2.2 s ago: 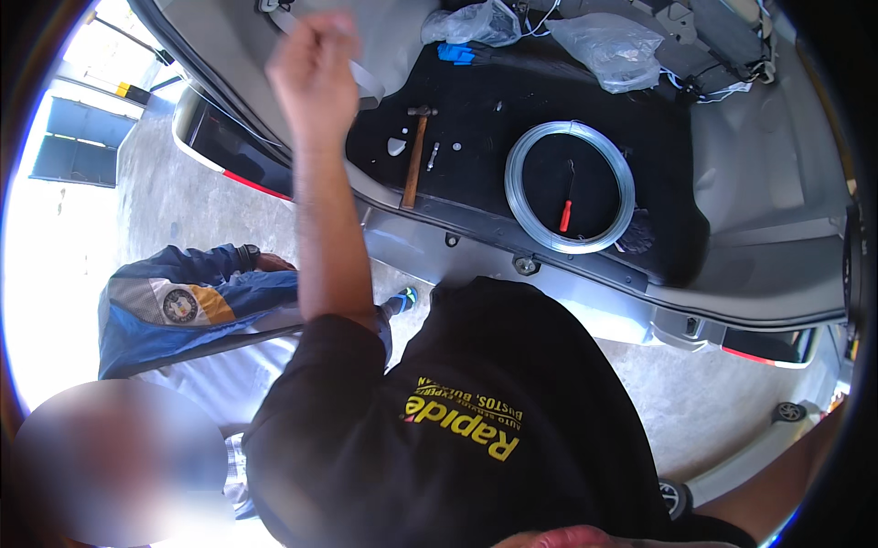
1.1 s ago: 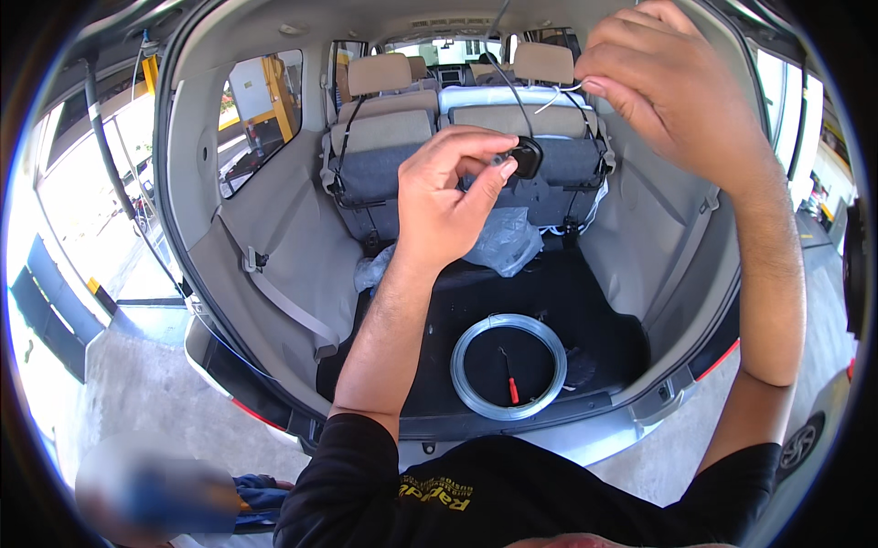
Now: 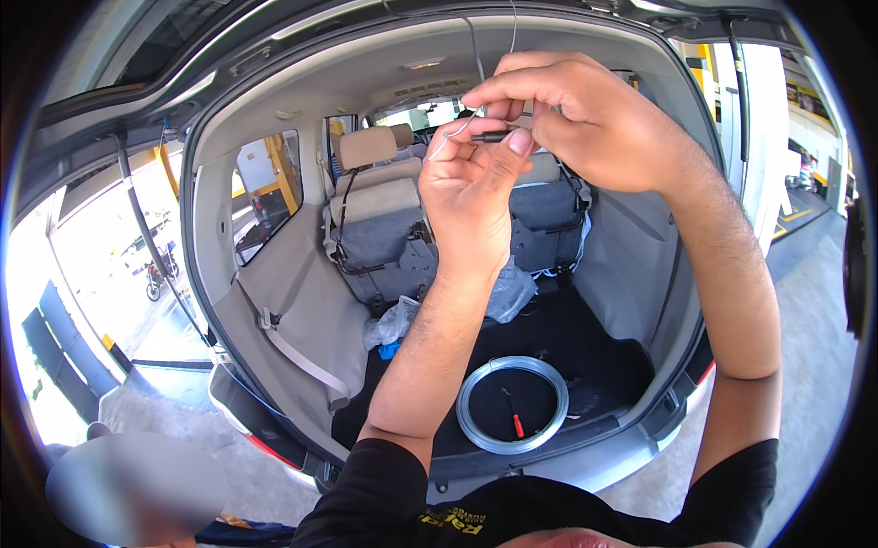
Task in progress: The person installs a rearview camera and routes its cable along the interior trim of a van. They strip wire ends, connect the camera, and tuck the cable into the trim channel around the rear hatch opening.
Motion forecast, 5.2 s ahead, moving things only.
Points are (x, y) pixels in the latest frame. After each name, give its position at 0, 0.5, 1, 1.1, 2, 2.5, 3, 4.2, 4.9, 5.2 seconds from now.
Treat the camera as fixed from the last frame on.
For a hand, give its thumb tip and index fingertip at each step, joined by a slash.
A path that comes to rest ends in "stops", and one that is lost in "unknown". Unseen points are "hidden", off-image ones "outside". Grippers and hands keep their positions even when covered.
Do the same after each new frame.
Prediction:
black camera cable with plug and oval grommet: (497, 137) (582, 102) (586, 160) (575, 164) (571, 159) (536, 191) (521, 209) (491, 209) (488, 161) (488, 145)
thin silver guide wire: (513, 38) (530, 56) (548, 80) (554, 90) (578, 112) (560, 122) (549, 137) (517, 137) (505, 129) (500, 129)
left hand: (517, 135)/(495, 119) (512, 120)/(522, 87) (513, 118)/(544, 107) (530, 127)/(550, 118) (564, 143)/(572, 102) (552, 132)/(555, 113) (544, 150)/(550, 134) (499, 168)/(502, 146) (479, 181)/(482, 153) (482, 163)/(478, 145)
right hand: (520, 123)/(488, 105) (585, 110)/(569, 89) (591, 136)/(583, 112) (585, 145)/(577, 122) (570, 167)/(570, 133) (542, 167)/(553, 149) (540, 182)/(549, 160) (509, 168)/(516, 124) (510, 134)/(504, 125) (505, 126)/(500, 125)

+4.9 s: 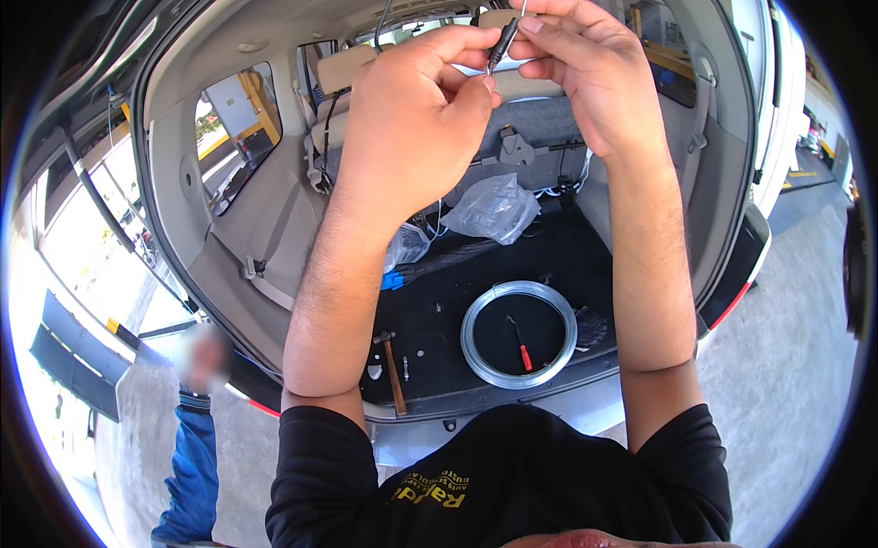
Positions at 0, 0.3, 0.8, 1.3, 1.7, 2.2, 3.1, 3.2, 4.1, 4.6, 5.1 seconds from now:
black camera cable with plug and oval grommet: (499, 49) (499, 29) (490, 40) (466, 58) (453, 64) (459, 91) (435, 62) (439, 61) (408, 55) (406, 56) (408, 69)
thin silver guide wire: (523, 10) (516, 8) (506, 14) (497, 21) (442, 76) (444, 67) (425, 75) (426, 75) hidden hidden (410, 52)
left hand: (489, 75)/(490, 40) (492, 50)/(485, 29) (479, 63)/(474, 55) (456, 90)/(449, 68) (448, 97)/(438, 83) (470, 92)/(457, 84) (437, 74)/(422, 70) (444, 74)/(425, 75) (391, 71)/(392, 57) (393, 63)/(394, 62) (392, 78)/(395, 83)
right hand: (529, 16)/(519, 7) (522, 6)/(515, 4) (501, 7)/(499, 14) (484, 23)/(489, 15) (464, 18)/(474, 12) (463, 12)/(463, 25) (464, 27)/(460, 35) (470, 25)/(461, 32) (431, 33)/(438, 46) (427, 53)/(416, 37) (425, 54)/(422, 56)

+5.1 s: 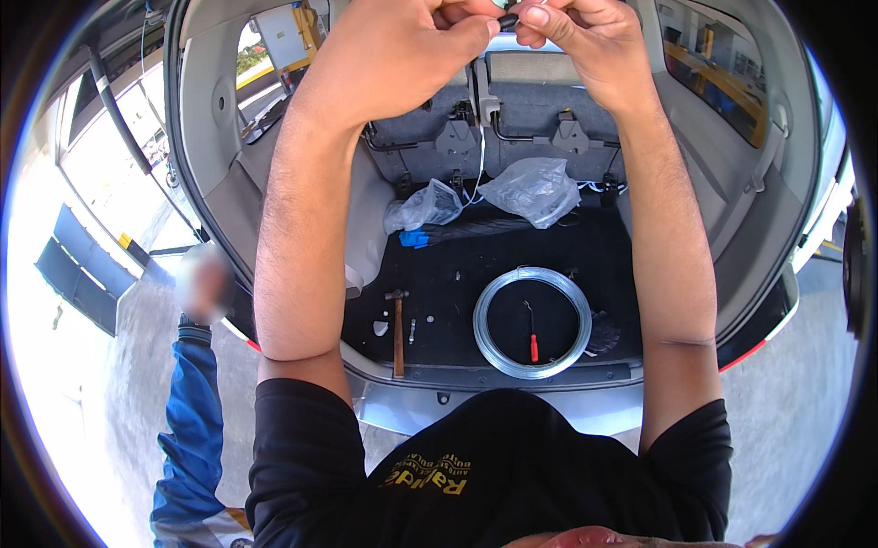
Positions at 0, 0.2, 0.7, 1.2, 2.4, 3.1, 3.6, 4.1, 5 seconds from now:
black camera cable with plug and oval grommet: (505, 22) (508, 23) (519, 29) (465, 12) outside hidden hidden hidden (364, 43)
thin silver guide wire: (510, 4) (548, 7) (559, 11) outside outside hidden hidden hidden hidden
left hand: (487, 27)/(488, 33) (494, 30)/(496, 37) (507, 37)/(506, 29) (444, 10)/(459, 5) outside outside outside outside outside
right hand: (525, 12)/(519, 13) (530, 17)/(523, 20) (543, 18)/(541, 26) (536, 17)/outside outside outside outside outside outside

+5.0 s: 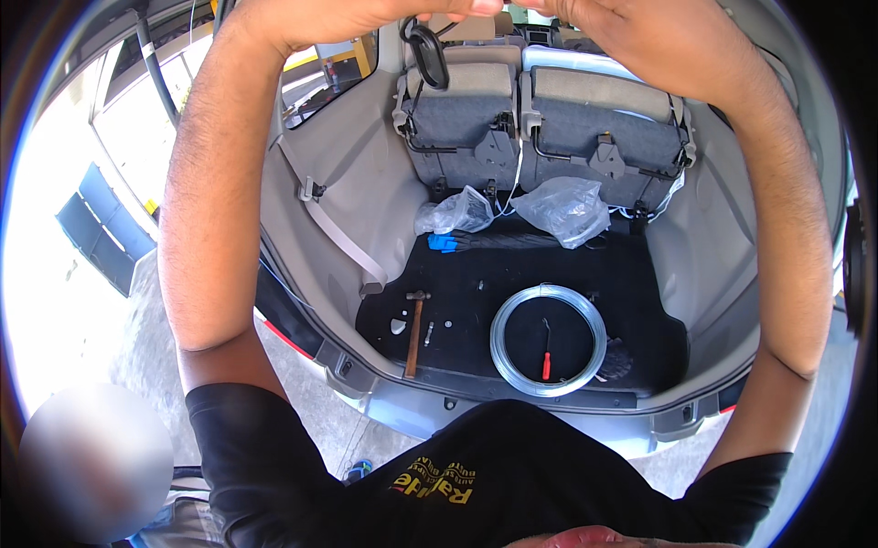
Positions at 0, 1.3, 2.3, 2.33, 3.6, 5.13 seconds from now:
black camera cable with plug and oval grommet: (432, 44) outside outside outside hidden hidden
left hand: (498, 3)/(494, 0) outside (543, 11)/outside (542, 10)/outside outside unknown

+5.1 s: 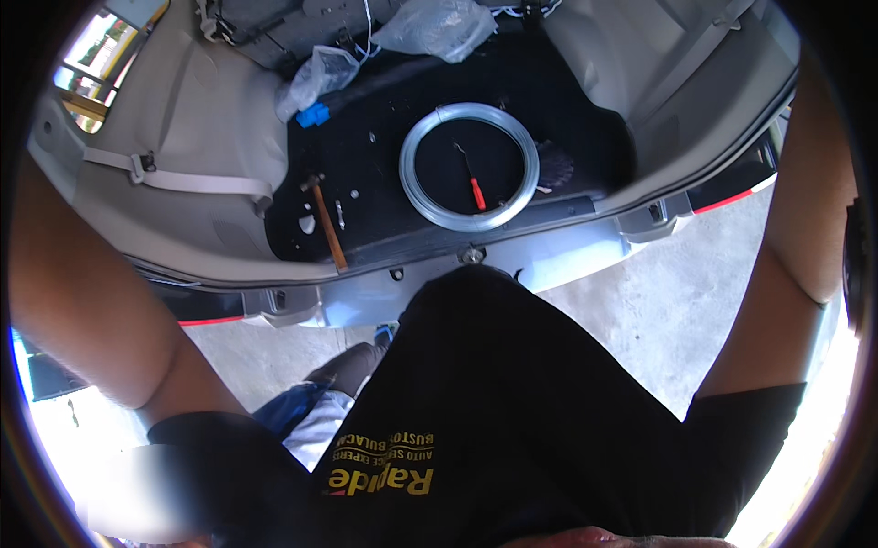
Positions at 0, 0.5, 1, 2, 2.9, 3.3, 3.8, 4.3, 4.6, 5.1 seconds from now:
black and beige cloth: (554, 164) (554, 164) (554, 164) (554, 164) (554, 164) (541, 148) (545, 117) hidden hidden hidden

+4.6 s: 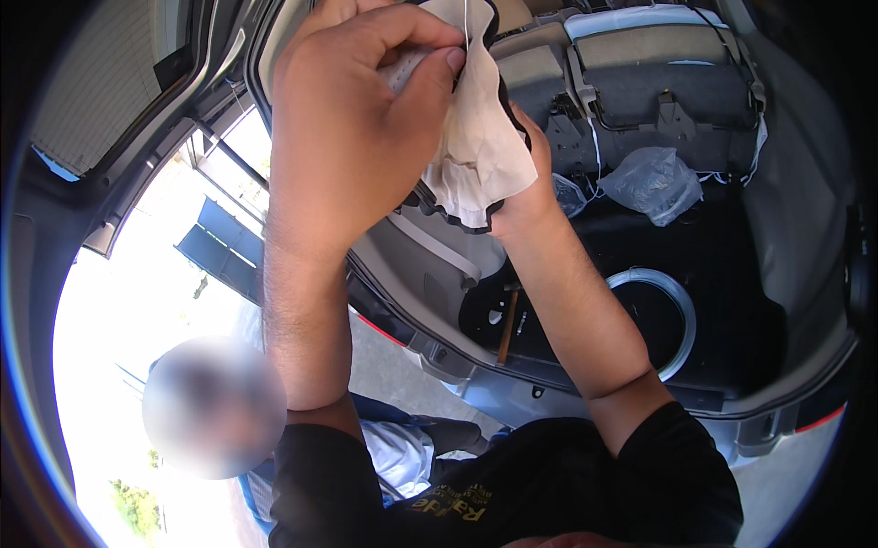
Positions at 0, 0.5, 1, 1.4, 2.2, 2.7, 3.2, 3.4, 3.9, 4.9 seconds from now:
black camera cable with plug and oval grommet: (445, 138) (448, 164) (437, 172) (429, 178) (473, 140) (461, 129) (479, 117) (475, 116) (477, 83) (529, 124)
thin silver guide wire: (466, 21) (467, 35) outside outside outside (432, 22) (433, 4) outside outside outside
black and beige cloth: (469, 130) (476, 153) (465, 138) (441, 146) (474, 112) (491, 124) (497, 116) (500, 116) (578, 159) hidden
left hand: (441, 57)/(444, 39) (454, 85)/(454, 65) (418, 85)/(438, 56) (380, 90)/(400, 61) (427, 52)/(445, 18) (410, 49)/(427, 18) (419, 47)/(434, 23) (428, 47)/(440, 24) (484, 34)/(485, 19) (538, 7)/outside
right hand: (492, 58)/(426, 58) (486, 84)/(415, 69) (462, 78)/(425, 55) (427, 68)/(386, 78) (468, 76)/(448, 55) (477, 52)/(434, 46) (485, 55)/(429, 49) (488, 57)/(443, 54) (597, 134)/(576, 132) outside

